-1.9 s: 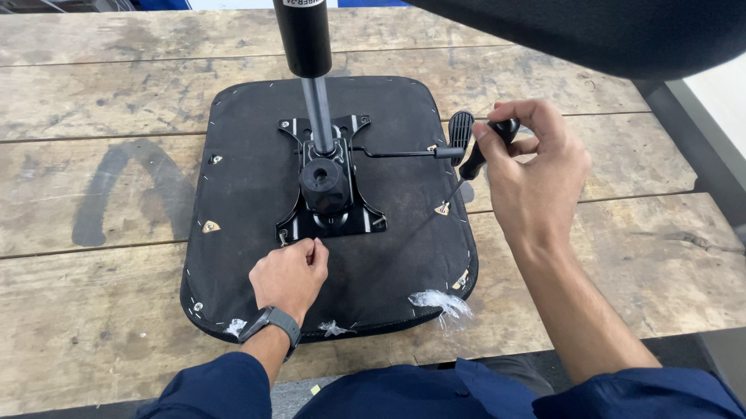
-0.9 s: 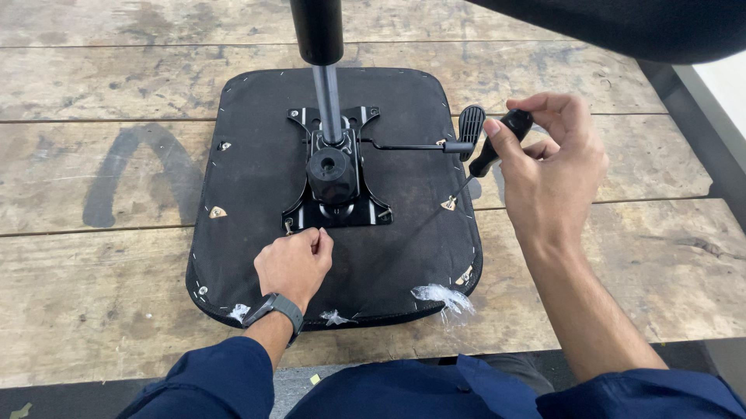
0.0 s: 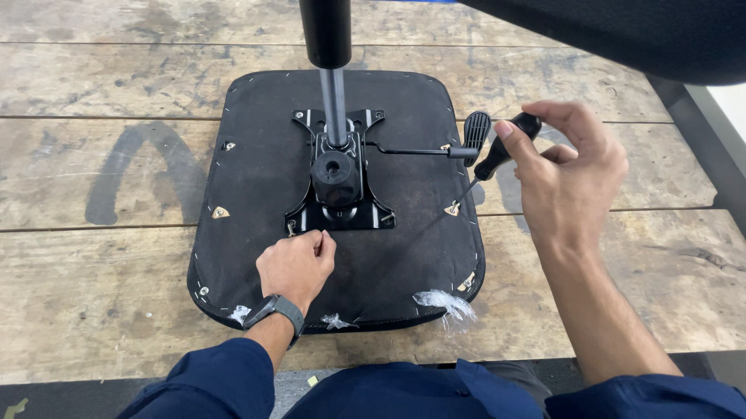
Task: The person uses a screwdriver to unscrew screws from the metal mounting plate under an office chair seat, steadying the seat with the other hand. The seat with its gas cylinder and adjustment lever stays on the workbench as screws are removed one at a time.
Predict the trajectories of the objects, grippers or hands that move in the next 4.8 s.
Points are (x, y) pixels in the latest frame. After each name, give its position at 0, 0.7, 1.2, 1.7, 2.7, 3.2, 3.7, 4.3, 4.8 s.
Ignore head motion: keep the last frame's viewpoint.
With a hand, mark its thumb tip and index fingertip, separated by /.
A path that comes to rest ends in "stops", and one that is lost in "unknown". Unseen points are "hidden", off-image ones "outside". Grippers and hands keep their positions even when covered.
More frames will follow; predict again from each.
right hand: (503, 123)/(526, 110) (517, 128)/(523, 100) (514, 124)/(517, 107) (507, 124)/(513, 104) (529, 126)/(528, 103) (504, 121)/(519, 105) (508, 122)/(518, 106) (498, 127)/(513, 95) (509, 115)/(519, 97)

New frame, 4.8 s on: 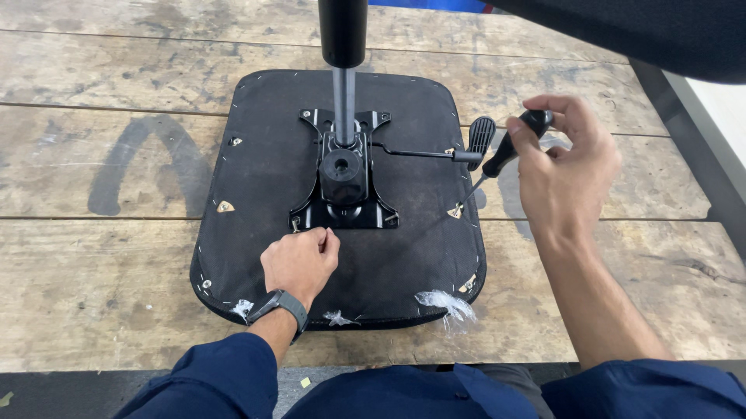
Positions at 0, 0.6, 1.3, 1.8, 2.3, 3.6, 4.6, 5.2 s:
right hand: (517, 119)/(528, 102) (529, 127)/(525, 98) (518, 129)/(537, 105) (518, 120)/(530, 107) (509, 130)/(512, 105) (516, 127)/(520, 99) (531, 132)/(533, 103) (526, 135)/(525, 107)

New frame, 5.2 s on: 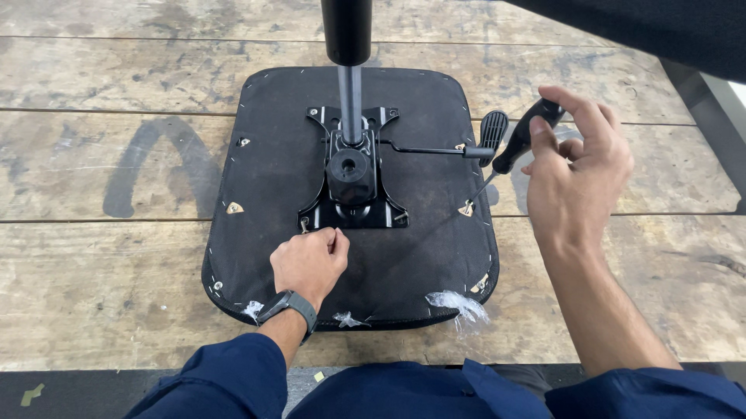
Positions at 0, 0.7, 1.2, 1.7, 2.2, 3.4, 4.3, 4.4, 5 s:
black-handled screwdriver: (509, 155) (511, 155) (506, 157) (508, 153) (505, 155) (473, 185) (480, 180) (480, 179) (443, 213)
left hand: (338, 230)/(332, 252) (338, 230)/(333, 251) (338, 229)/(333, 250) (338, 229)/(333, 250) (337, 230)/(332, 254) (337, 230)/(332, 251) (337, 230)/(331, 252) (338, 231)/(332, 254) (428, 197)/(439, 232)
right hand: (539, 127)/(538, 96) (533, 124)/(538, 97) (524, 126)/(560, 105) (529, 122)/(534, 90) (521, 123)/(524, 99) (474, 243)/(490, 222) (478, 213)/(473, 225) (484, 211)/(475, 220) (429, 255)/(432, 267)

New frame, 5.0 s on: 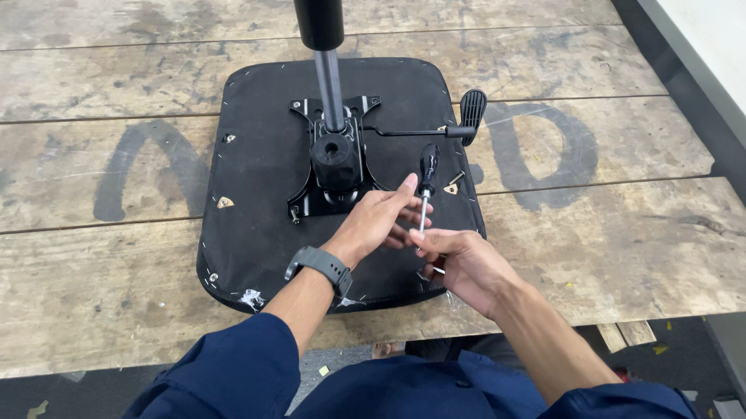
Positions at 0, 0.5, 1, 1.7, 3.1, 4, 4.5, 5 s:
black-handled screwdriver: (427, 192) (419, 197) (411, 205) (409, 229) (512, 205) (522, 198) (525, 226) (518, 230)
left hand: (412, 177)/(426, 212) (428, 203)/(435, 221) (420, 218)/(420, 234) (406, 251)/(405, 259) (409, 272)/(398, 224) (419, 306)/(403, 231) (415, 229)/(408, 230) (416, 226)/(401, 237)
right hand: (417, 233)/(421, 244) (403, 265)/(400, 276) (473, 224)/(451, 237) (518, 234)/(510, 232) (506, 186)/(527, 184) (510, 182)/(539, 177) (519, 214)/(544, 205) (513, 220)/(537, 209)

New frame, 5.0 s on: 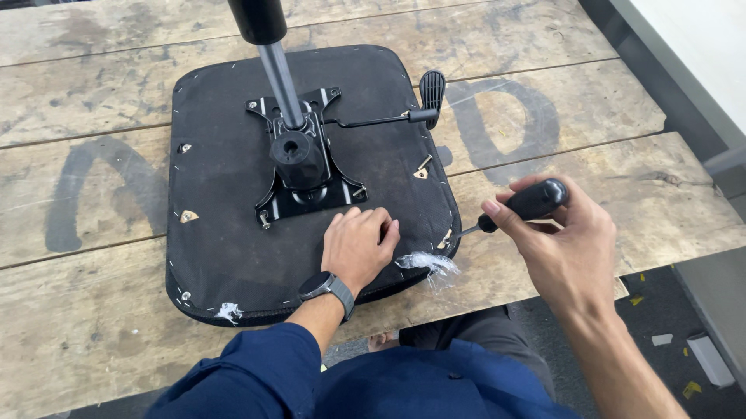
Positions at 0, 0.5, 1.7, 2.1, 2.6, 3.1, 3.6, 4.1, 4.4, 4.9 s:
black-handled screwdriver: (497, 218) (490, 216) (484, 208) (480, 206) (477, 204) (479, 200) (481, 202) (478, 202) stops
brass-coloured screw: (444, 242) (445, 245) (445, 247) (445, 245) (448, 244) (464, 241) (467, 245) (456, 244) (454, 244) (450, 243)
left hand: (396, 222)/(382, 236) (395, 224)/(382, 237) (393, 226)/(381, 240) (393, 226)/(381, 240) (397, 227)/(384, 239) (407, 228)/(395, 240) (412, 231)/(401, 242) (405, 230)/(394, 242) (402, 227)/(393, 241) (400, 224)/(389, 241)
right hand: (490, 208)/(513, 195) (486, 216)/(501, 169) (494, 180)/(508, 164) (494, 181)/(513, 163) (485, 180)/(502, 159) (474, 184)/(485, 158) (481, 185)/(488, 156) (479, 179)/(492, 153) (478, 180)/(488, 153) (470, 172)/(491, 149)

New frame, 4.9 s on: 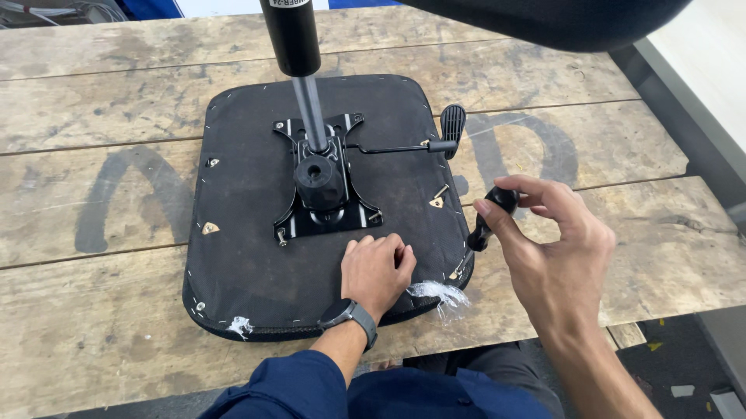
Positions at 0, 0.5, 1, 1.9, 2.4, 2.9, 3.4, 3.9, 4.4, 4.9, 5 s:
left hand: (409, 248)/(398, 264) (404, 243)/(393, 256) stops
right hand: (480, 205)/(501, 183) (504, 208)/(523, 181) (498, 205)/(518, 180) (504, 211)/(509, 188) (493, 207)/(518, 192) (503, 205)/(512, 177) (501, 203)/(514, 181) (507, 207)/(540, 193) (498, 207)/(515, 181) (495, 204)/(515, 190) (501, 209)/(527, 188)

